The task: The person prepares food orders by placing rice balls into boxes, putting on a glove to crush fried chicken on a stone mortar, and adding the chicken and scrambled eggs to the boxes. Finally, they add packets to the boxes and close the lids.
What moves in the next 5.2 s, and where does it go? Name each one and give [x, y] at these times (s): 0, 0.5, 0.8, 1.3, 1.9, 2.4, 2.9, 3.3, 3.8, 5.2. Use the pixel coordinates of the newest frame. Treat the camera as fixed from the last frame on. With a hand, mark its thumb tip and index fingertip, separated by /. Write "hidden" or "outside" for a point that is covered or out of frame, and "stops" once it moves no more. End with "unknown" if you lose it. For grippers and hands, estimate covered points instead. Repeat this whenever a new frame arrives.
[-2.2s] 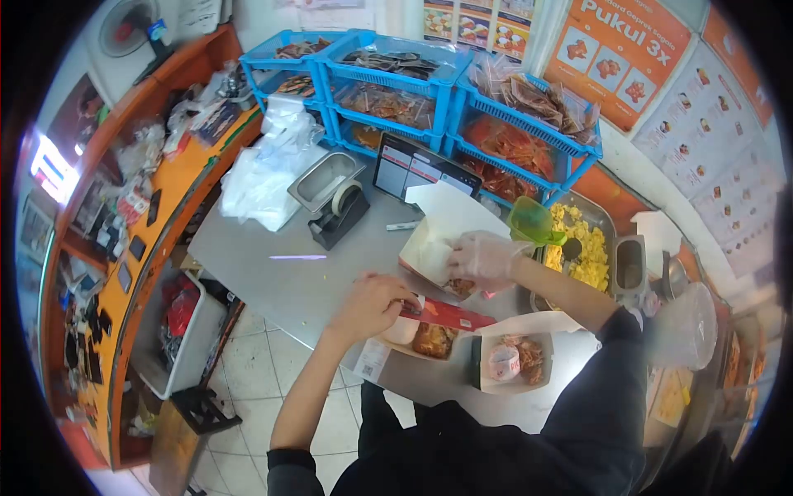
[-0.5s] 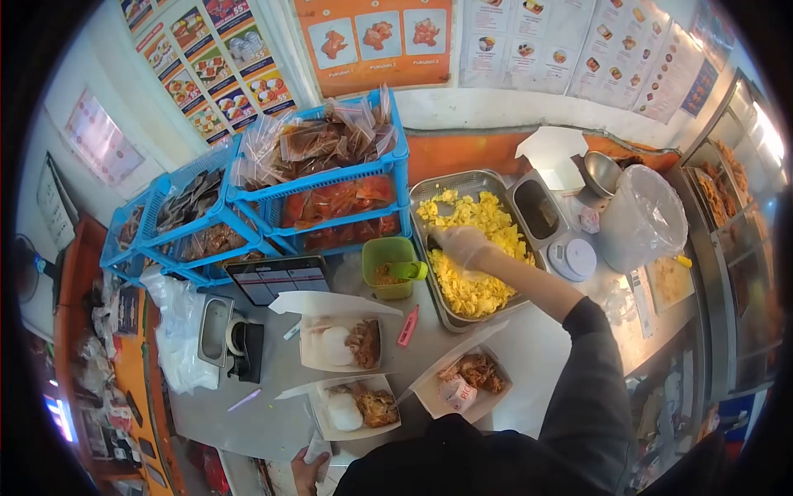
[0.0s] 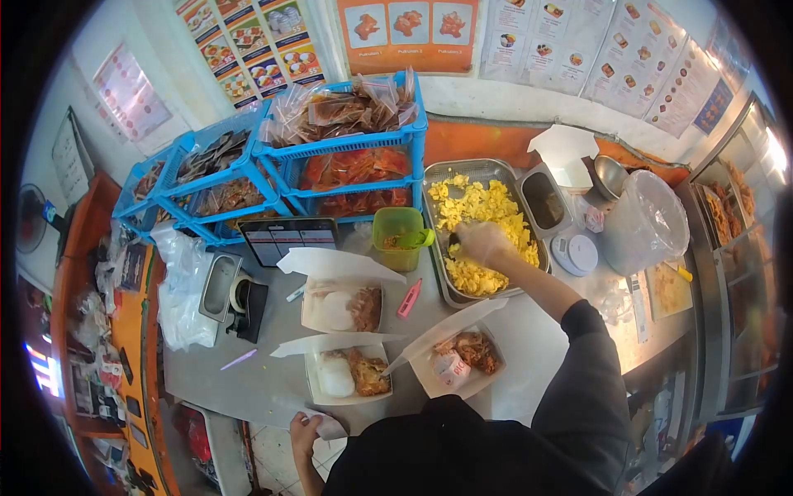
white printed order receipt: [325, 425] [277, 413] [271, 415] [264, 414] [268, 380] [297, 368] [278, 382] [267, 387] [272, 394] [282, 399]
black egg scoop: [455, 238] [477, 236] [462, 244] [467, 233] [444, 265] [330, 351] [331, 352] [432, 262] [481, 258] [493, 328]
left hand: [318, 419]/[315, 415] [289, 415]/[290, 412] [278, 412]/[279, 409] [258, 408]/[261, 397] [291, 387]/[281, 377] [318, 374]/[294, 367] [288, 374]/[290, 365] [266, 373]/[270, 364] [265, 381]/[268, 373] [289, 388]/[288, 372]
right hand: [456, 251]/[464, 233] [468, 250]/[480, 235] [473, 257]/[472, 242] [461, 245]/[474, 228] [424, 295]/[450, 267] [323, 372]/[339, 347] [339, 377]/[332, 347] [427, 291]/[436, 257] [492, 271]/[489, 259] [474, 343]/[492, 317]

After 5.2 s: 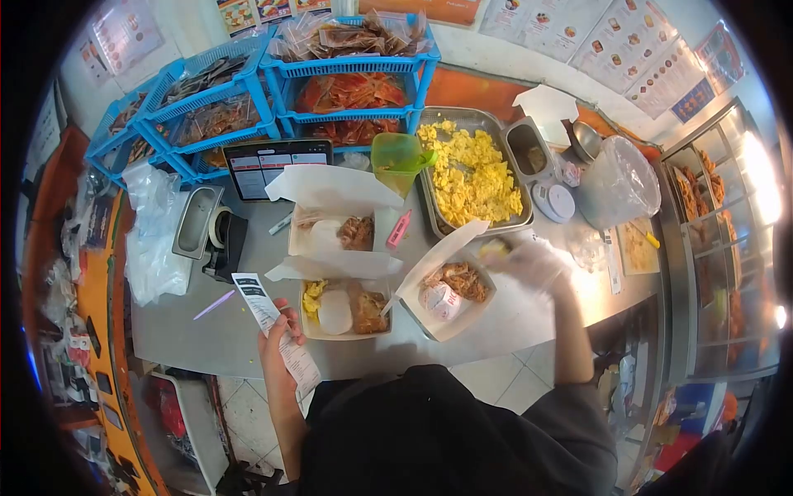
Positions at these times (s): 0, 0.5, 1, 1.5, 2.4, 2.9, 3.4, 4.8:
white printed order receipt: [276, 330] [267, 342] [263, 338] [258, 332] [279, 281] [282, 300] [282, 295] [348, 261]
black egg scoop: [493, 249] [447, 277] [511, 195] [507, 198] [489, 161] [493, 163] [494, 160] [485, 179]
red and white takeaway box with rice and chicken: [346, 306] [346, 306] [346, 306] [346, 306] [350, 311] [355, 311] [354, 310] [321, 305]
left hand: [283, 317]/[280, 302] [261, 323]/[261, 308] [256, 322]/[254, 308] [255, 316]/[254, 303] [294, 299]/[285, 285] [304, 320]/[290, 301] [301, 318]/[288, 296] [295, 211]/[403, 215]
right hand: [480, 259]/[492, 240] [455, 282]/[453, 276] [505, 202]/[516, 194] [508, 216]/[500, 201] [484, 161]/[491, 168] [495, 148]/[498, 163] [488, 152]/[489, 159] [508, 186]/[515, 162]

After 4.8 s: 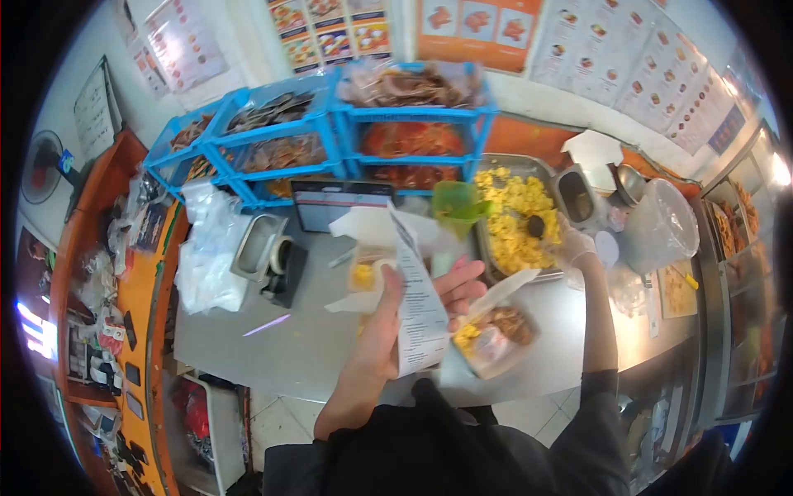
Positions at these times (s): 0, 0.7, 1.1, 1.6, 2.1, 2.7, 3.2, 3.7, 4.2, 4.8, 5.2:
white printed order receipt: [419, 304] [635, 228] [646, 241] [665, 252] [687, 274] [681, 261] [672, 255] [646, 199] [510, 332] [323, 404] [317, 414]
black long-handled sauce spoon: hidden [663, 242] [666, 235] [666, 253] hidden hidden [665, 273] [710, 238] [610, 317] [468, 366] [378, 357]
translucent plastic-lined tub of green sauce: [660, 226] [660, 252] [667, 254] [675, 262] [676, 259] [676, 268] [670, 273] [657, 238] [664, 247] stops
left hand: [377, 258]/[468, 265] [644, 249]/[637, 230] [649, 250]/[647, 231] [661, 256]/[669, 236] [678, 271]/[691, 251] [674, 262]/[687, 244] [668, 259]/[677, 240] [657, 215]/[642, 216] [542, 335]/[519, 312] [314, 385]/[309, 365] [309, 391]/[303, 370]
right hand: [557, 235]/[564, 211] [658, 284]/[658, 274] [658, 258]/[659, 251] [657, 268]/[657, 268] [645, 267]/[646, 261] [644, 285]/[641, 283] [655, 280]/[651, 279] [706, 260]/[699, 258] [619, 334]/[608, 337] [491, 381]/[481, 382] [408, 377]/[403, 362]

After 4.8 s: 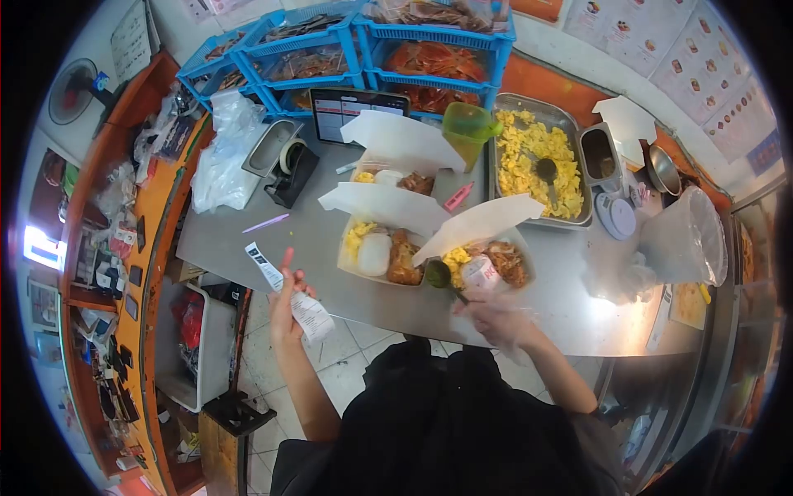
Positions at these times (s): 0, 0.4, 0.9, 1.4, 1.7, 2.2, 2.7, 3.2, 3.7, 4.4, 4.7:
white printed order receipt: [291, 295] [284, 306] [540, 300] outside hidden outside [642, 323] [683, 368] hidden outside [668, 333]
black long-handled sauce spoon: [444, 279] [358, 256] [616, 393] outside outside outside [627, 475] [718, 361] [696, 444] [716, 416] [724, 402]
left hand: [286, 271]/[289, 254] [281, 277]/[283, 260] [554, 335]/[563, 312] outside unknown
right hand: [469, 308]/[458, 308] [384, 287]/[383, 271] [591, 408]/[590, 396] outside outside outside [619, 478]/[621, 471] [707, 368]/[705, 363] [690, 439]/[690, 438] [701, 428]/[699, 424] [712, 412]/[711, 406]

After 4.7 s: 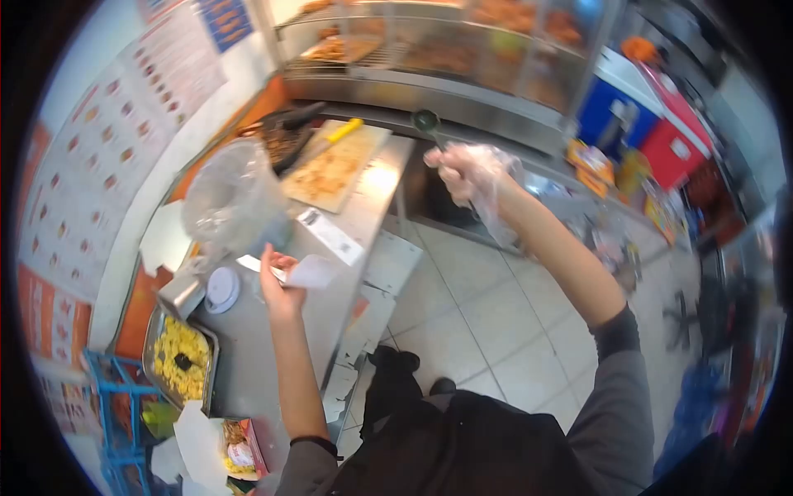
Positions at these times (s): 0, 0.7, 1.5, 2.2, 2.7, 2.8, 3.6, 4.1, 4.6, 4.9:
white printed order receipt: [301, 272] [237, 274] [260, 251] [226, 245] [200, 366] [138, 436] outside outside outside outside
black long-handled sauce spoon: [429, 126] [279, 234] [289, 229] [288, 216] [206, 197] [178, 246] [215, 475] [179, 225] [220, 196] [220, 196]
translucent plastic-lined tub of green sauce: [238, 201] [263, 207] [281, 186] [259, 186] [226, 199] stops
red and white takeaway box with rice and chicken: outside outside outside outside outside outside outside [209, 493] stops
left hand: [262, 246]/[274, 247] [250, 258]/[234, 260] [272, 233]/[248, 232] [246, 226]/[226, 229] [162, 334]/[158, 337] [147, 444]/[142, 439] outside outside outside outside
right hand: [439, 158]/[428, 162] [271, 215]/[272, 215] [288, 206]/[287, 207] [276, 168]/[271, 177] [183, 177]/[178, 188] [138, 244]/[140, 255] [195, 477]/[197, 474] [130, 277]/[133, 280] [266, 204]/[274, 195] [341, 233]/[347, 225]

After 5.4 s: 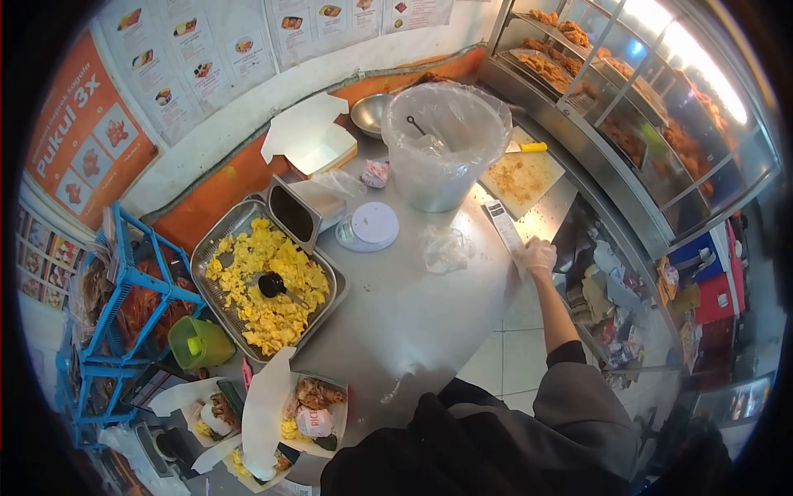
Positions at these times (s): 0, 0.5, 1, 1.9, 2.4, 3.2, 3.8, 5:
white order receipt with QR code: [508, 236] [482, 242] [480, 235] [537, 271] [628, 287] [714, 227] [710, 231] [582, 253]
empty white takeaway box: [311, 138] [311, 138] [312, 139] [372, 314] [386, 315] stops
left hand: [258, 479]/[250, 481] [375, 304]/[379, 290] [304, 158]/[289, 163] [405, 357]/[387, 369] [637, 248]/[640, 241] [712, 203]/[711, 211] [713, 207]/[709, 205] [595, 252]/[569, 246]
right hand: [522, 249]/[532, 247] [482, 250]/[505, 244] [478, 240]/[491, 219] [540, 255]/[538, 256] [613, 338]/[604, 332] [699, 226]/[699, 224] [697, 223]/[697, 220] [648, 238]/[633, 214]

